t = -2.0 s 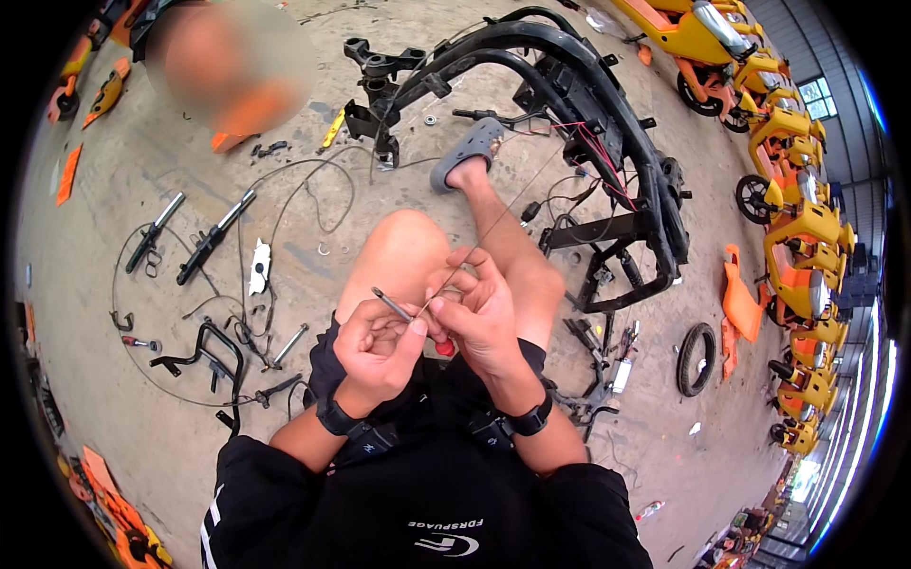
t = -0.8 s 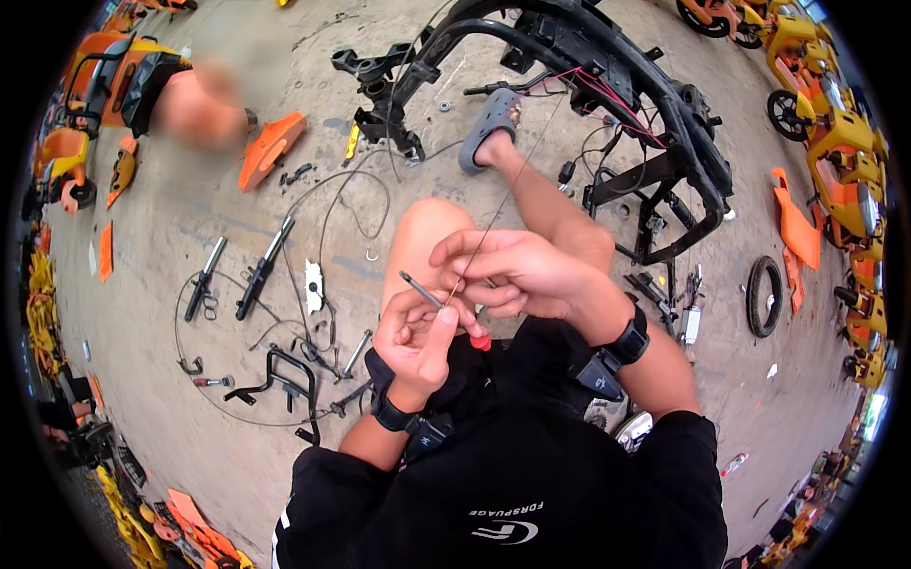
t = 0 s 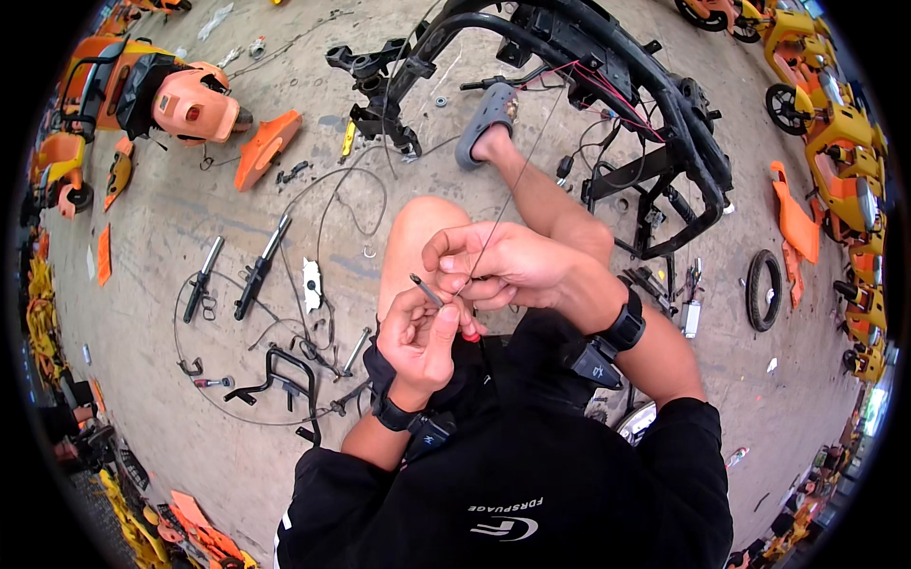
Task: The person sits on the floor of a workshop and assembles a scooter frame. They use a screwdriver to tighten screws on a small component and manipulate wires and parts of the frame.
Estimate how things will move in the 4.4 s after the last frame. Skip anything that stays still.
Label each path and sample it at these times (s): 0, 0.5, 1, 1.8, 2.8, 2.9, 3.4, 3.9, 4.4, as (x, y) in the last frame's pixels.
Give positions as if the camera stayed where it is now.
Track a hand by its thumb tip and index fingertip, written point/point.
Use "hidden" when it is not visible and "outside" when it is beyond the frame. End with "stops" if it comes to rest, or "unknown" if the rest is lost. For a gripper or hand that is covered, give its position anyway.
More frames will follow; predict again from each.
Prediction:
red-handled screwdriver: (444, 307) (436, 305) (413, 287) (422, 289) (426, 296) (426, 296) (430, 299) (391, 273) (358, 251)
thin steel cable: (507, 203) (499, 201) (488, 197) (495, 192) (501, 187) (501, 187) (504, 187) hidden hidden
left hand: (449, 308)/(448, 292) (447, 303)/(431, 291) (424, 291)/(413, 281) (437, 293)/(422, 283) (451, 286)/(435, 279) (451, 286)/(435, 279) (453, 286)/(437, 279) (434, 286)/(420, 272) (385, 253)/(377, 244)
right hand: (450, 273)/(433, 272) (463, 250)/(450, 256) (429, 244)/(410, 252) (431, 244)/(425, 250) (428, 236)/(421, 249) (427, 236)/(421, 249) (437, 234)/(431, 247) (468, 271)/(468, 252) (411, 275)/(411, 242)

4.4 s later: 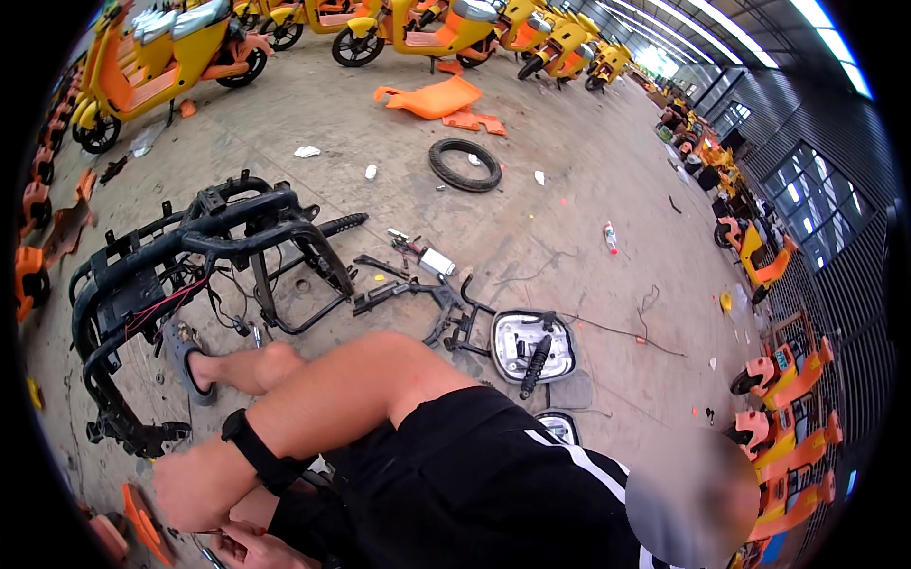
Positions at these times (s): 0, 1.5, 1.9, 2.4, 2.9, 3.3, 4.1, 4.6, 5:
thin steel cable: hidden hidden (177, 488) (180, 503) (181, 510) (193, 513) (218, 516) (226, 496) (220, 510)
right hand: (225, 520)/(206, 506) (223, 512)/(209, 495) (221, 512)/(212, 499) (217, 514)/(210, 506) (222, 506)/(212, 489) (227, 515)/(219, 508) (222, 501)/(213, 498) (215, 507)/(206, 522) (221, 522)/(203, 527)

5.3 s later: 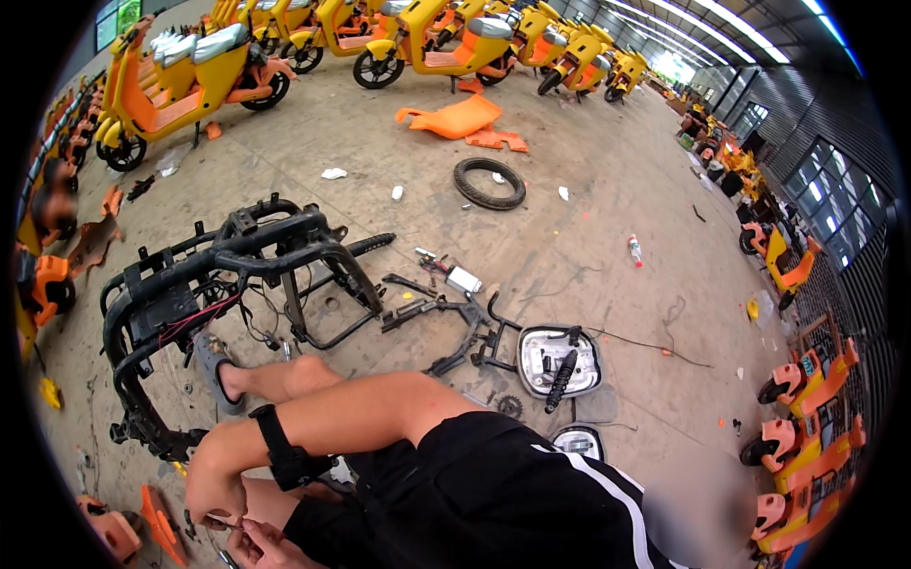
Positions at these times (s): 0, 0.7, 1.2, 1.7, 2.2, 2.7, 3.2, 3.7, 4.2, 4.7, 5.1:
red-handled screwdriver: (235, 523) (268, 521) (254, 526) (254, 517) (262, 507) (296, 498) (311, 494) (311, 485) (320, 466) stops
thin steel cable: (243, 509) (233, 486) hidden hidden hidden (241, 450) (253, 432) (259, 422) (263, 420) (272, 428) (267, 420)
left hand: (242, 522)/(238, 520) (270, 511)/(259, 513) (254, 517)/(243, 516) (249, 507)/(245, 507) (261, 513)/(260, 511) (292, 504)/(286, 500) (308, 504)/(295, 493) (308, 494)/(294, 491) (320, 474)/(306, 467) (322, 473)/(308, 462) (296, 449)/(303, 438)
right hand: (241, 519)/(227, 527) (253, 480)/(217, 480) (247, 500)/(243, 489) (254, 491)/(251, 481) (247, 445)/(242, 435) (313, 439)/(298, 419) (316, 474)/(312, 471) (325, 454)/(340, 468) (333, 430)/(347, 452) (341, 448)/(342, 446) (342, 449)/(342, 442)

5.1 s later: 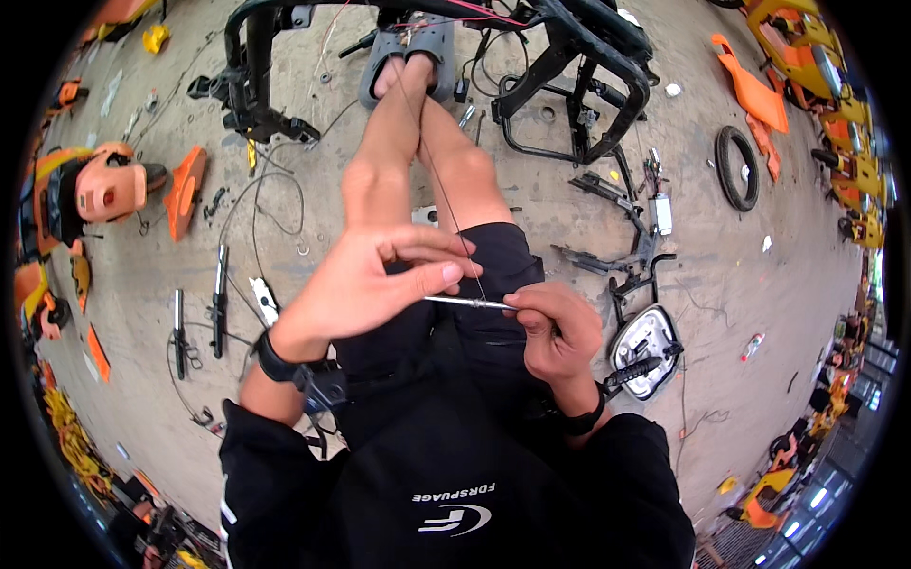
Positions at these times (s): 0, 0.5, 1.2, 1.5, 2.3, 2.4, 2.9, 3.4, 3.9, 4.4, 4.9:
red-handled screwdriver: (463, 302) (437, 314) (437, 307) (445, 294) (453, 280) (450, 282) (435, 286) (420, 287) (414, 288) (411, 282) (410, 292)
thin steel cable: (443, 196) (414, 204) (429, 192) (432, 179) (438, 188) (437, 192) (419, 195) (400, 194) (398, 195) (395, 188) (396, 174)
left hand: (454, 268)/(470, 256) (433, 282)/(437, 281) (424, 314)/(421, 297) (434, 304)/(426, 298) (444, 298)/(439, 273) (446, 300)/(434, 277) (432, 299)/(420, 285) (418, 294)/(405, 279) (409, 296)/(398, 280) (408, 292)/(393, 282) (409, 300)/(391, 295)
right hand: (508, 310)/(512, 300) (487, 303)/(491, 299) (498, 281)/(490, 308) (507, 266)/(491, 301) (505, 255)/(492, 292) (501, 260)/(489, 296) (522, 244)/(489, 226) (449, 279)/(440, 262) (420, 271)/(420, 262) (417, 254)/(418, 248) (429, 260)/(426, 251)

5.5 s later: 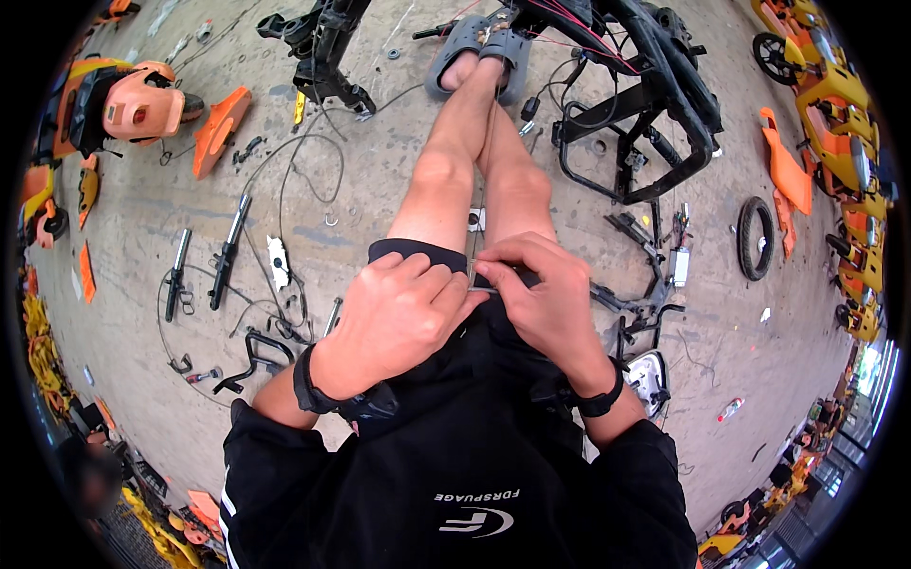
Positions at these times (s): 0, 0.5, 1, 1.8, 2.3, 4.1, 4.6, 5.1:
red-handled screwdriver: (473, 289) (476, 304) (476, 306) (491, 314) (498, 318) (448, 281) (456, 294) (455, 279)
thin steel cable: (485, 171) (482, 186) (491, 174) (501, 168) (504, 172) hidden (487, 145) hidden
left hand: (468, 298)/(455, 289) (472, 310)/(456, 299) (475, 314)/(461, 302) (487, 319)/(474, 305) (489, 322)/(476, 312) (459, 293)/(435, 291) (458, 301)/(440, 297) (455, 292)/(456, 276)
right hand: (489, 263)/(492, 257) (520, 218)/(519, 213) (470, 283)/(453, 277) (485, 287)/(470, 282) (491, 287)/(479, 287) (469, 261)/(478, 247) (513, 237)/(513, 230) (487, 274)/(473, 283)

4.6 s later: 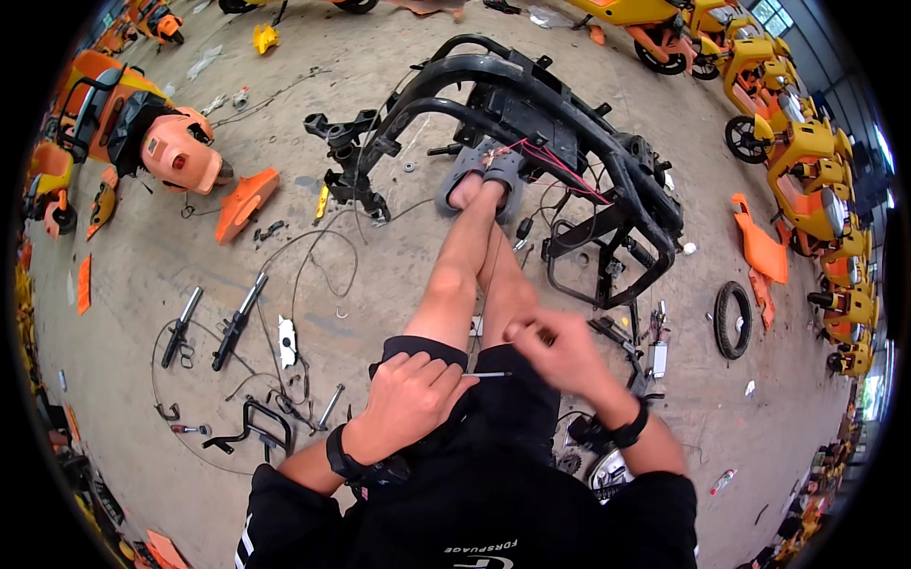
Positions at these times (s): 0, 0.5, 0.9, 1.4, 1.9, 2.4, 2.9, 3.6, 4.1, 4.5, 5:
red-handled screwdriver: (467, 376) (465, 365) (483, 360) (487, 354) (506, 372) (505, 379) stops
thin steel cable: (495, 263) hidden hidden hidden hidden (516, 276) (511, 282) (511, 288) stops
left hand: (468, 381)/(454, 377) (465, 375)/(467, 362) (478, 366)/(474, 361) (490, 353)/(489, 347) (505, 345)/(508, 329) (507, 355)/(514, 345) (508, 353)/(510, 345) (505, 356)/(508, 347) (489, 337)/(499, 329) (503, 357)/(507, 350) (503, 355)/(505, 352)
right hand: (512, 332)/(512, 328) (490, 362)/(477, 370) (501, 352)/(486, 363) (497, 348)/(482, 345) (527, 357)/(516, 354) (528, 365)/(514, 356) (515, 367)/(509, 366) (509, 370)/(509, 369) stops

